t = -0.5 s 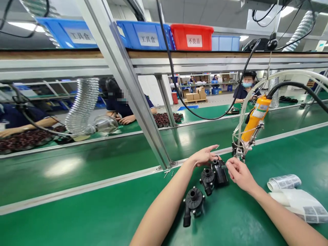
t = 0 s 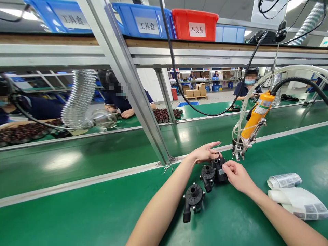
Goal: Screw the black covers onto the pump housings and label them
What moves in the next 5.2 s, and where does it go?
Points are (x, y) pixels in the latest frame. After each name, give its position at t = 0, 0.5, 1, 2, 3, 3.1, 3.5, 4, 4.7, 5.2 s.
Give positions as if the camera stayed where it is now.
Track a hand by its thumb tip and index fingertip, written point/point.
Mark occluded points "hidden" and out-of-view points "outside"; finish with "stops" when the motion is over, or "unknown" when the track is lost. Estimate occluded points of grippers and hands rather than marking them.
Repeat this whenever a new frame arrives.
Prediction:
black pump housing: hidden hidden hidden hidden (239, 147) (239, 147) (241, 144) (226, 156) stops
small gray label: hidden hidden hidden hidden (228, 156) (229, 155) (238, 149) (229, 159) (225, 160) (226, 161)
left hand: (221, 158)/(220, 143) (220, 158)/(220, 144) (221, 159)/(221, 144) (220, 159)/(221, 145) (223, 162)/(228, 152) (224, 153)/(225, 141) (240, 151)/(243, 140) (219, 158)/(226, 148) stops
right hand: (223, 165)/(226, 172) (223, 166)/(225, 172) (223, 167)/(225, 172) (222, 169)/(226, 170) (229, 158)/(230, 162) (232, 155)/(233, 160) (242, 149)/(241, 154) (232, 154)/(233, 161) (229, 156)/(229, 161) (229, 156)/(230, 162)

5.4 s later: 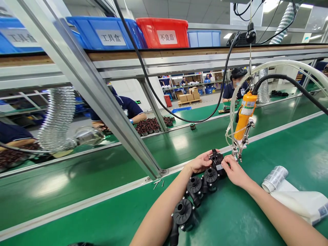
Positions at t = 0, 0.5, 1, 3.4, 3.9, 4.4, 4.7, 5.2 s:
orange electric screwdriver: (245, 114) (245, 114) (245, 114) (241, 108) (224, 112) (225, 110) (222, 111) (214, 116)
black pump housing: (183, 215) (183, 215) (190, 212) hidden hidden hidden hidden hidden
left hand: (213, 163)/(219, 152) (216, 170)/(223, 155) (198, 227)/(184, 181) (212, 189)/(208, 178) (209, 185)/(208, 177) (209, 184)/(207, 177) (209, 185)/(209, 179) (210, 185)/(210, 181)
right hand: (222, 161)/(224, 167) (217, 172)/(220, 160) (209, 191)/(218, 153) (219, 131)/(223, 119) (201, 130)/(210, 118) (199, 131)/(209, 118) (197, 133)/(207, 120) (188, 138)/(202, 130)

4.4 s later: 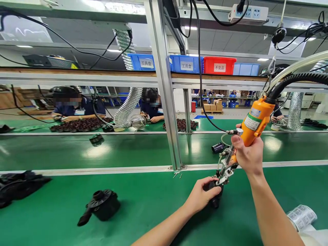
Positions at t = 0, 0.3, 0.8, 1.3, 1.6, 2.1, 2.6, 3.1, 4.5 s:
orange electric screwdriver: (253, 125) (251, 125) (242, 127) (239, 130) (269, 127) (257, 127) (259, 128) (242, 131) (275, 120)
black pump housing: (214, 192) (215, 193) (215, 192) (214, 193) (214, 194) (215, 195) (215, 194) (216, 193) (205, 200)
left hand: (221, 189)/(220, 183) (222, 189)/(222, 185) (222, 190)/(222, 187) (220, 190)/(218, 187) (218, 195)/(216, 181) (223, 198)/(218, 186) (224, 197)/(219, 187) (224, 198)/(220, 186) (202, 183)/(214, 180)
right hand: (230, 136)/(238, 129) (228, 137)/(236, 130) (220, 139)/(230, 137) (220, 140)/(229, 138) (240, 137)/(251, 131) (234, 137)/(242, 137) (233, 140)/(241, 133) (219, 144)/(231, 141) (254, 130)/(255, 141)

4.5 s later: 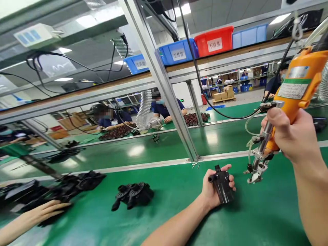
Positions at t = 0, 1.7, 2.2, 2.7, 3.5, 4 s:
orange electric screwdriver: (293, 92) hidden hidden (285, 101) (273, 107) (252, 116)
black pump housing: (222, 186) hidden hidden (224, 161) stops
black pump housing: (140, 194) (140, 194) (154, 210) (230, 184) (231, 184) (232, 185)

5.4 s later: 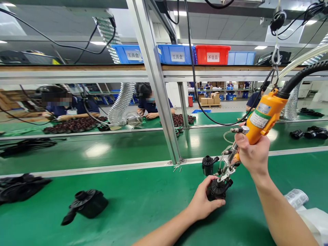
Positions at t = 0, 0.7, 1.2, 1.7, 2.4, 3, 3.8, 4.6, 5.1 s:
orange electric screwdriver: (261, 120) (239, 125) (305, 118) (286, 120) (263, 123) (247, 124) (293, 125) (255, 130) (297, 124)
black pump housing: (217, 191) (217, 191) (210, 165) stops
black pump housing: (89, 204) (89, 204) (89, 204) (138, 208) (218, 195) stops
left hand: (226, 204)/(219, 182) (225, 205)/(219, 181) (161, 171)/(160, 163) (155, 197)/(153, 200) (226, 193)/(224, 190) (228, 192)/(226, 190) (225, 200)/(221, 185) (228, 196)/(224, 184) (226, 203)/(219, 187)
right hand: (234, 133)/(240, 129) (218, 138)/(229, 136) (267, 129)/(273, 124) unknown

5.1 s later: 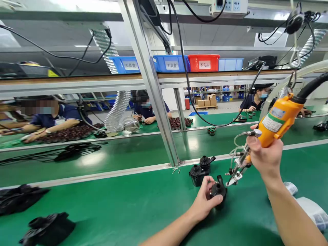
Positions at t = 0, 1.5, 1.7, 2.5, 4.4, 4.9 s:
orange electric screwdriver: (274, 123) (308, 123) (296, 123) (258, 125) (251, 127) (266, 124)
black pump housing: (217, 193) (219, 191) (219, 191) (219, 192) hidden (235, 175)
black pump housing: (50, 230) (50, 230) (50, 230) (50, 230) (195, 205) (221, 190)
left hand: (222, 199)/(216, 185) (222, 193)/(213, 182) (224, 195)/(219, 181) (225, 196)/(221, 183) (207, 209)/(207, 195) (225, 190)/(223, 182)
right hand: (245, 136)/(252, 131) (281, 127)/(277, 126) unknown

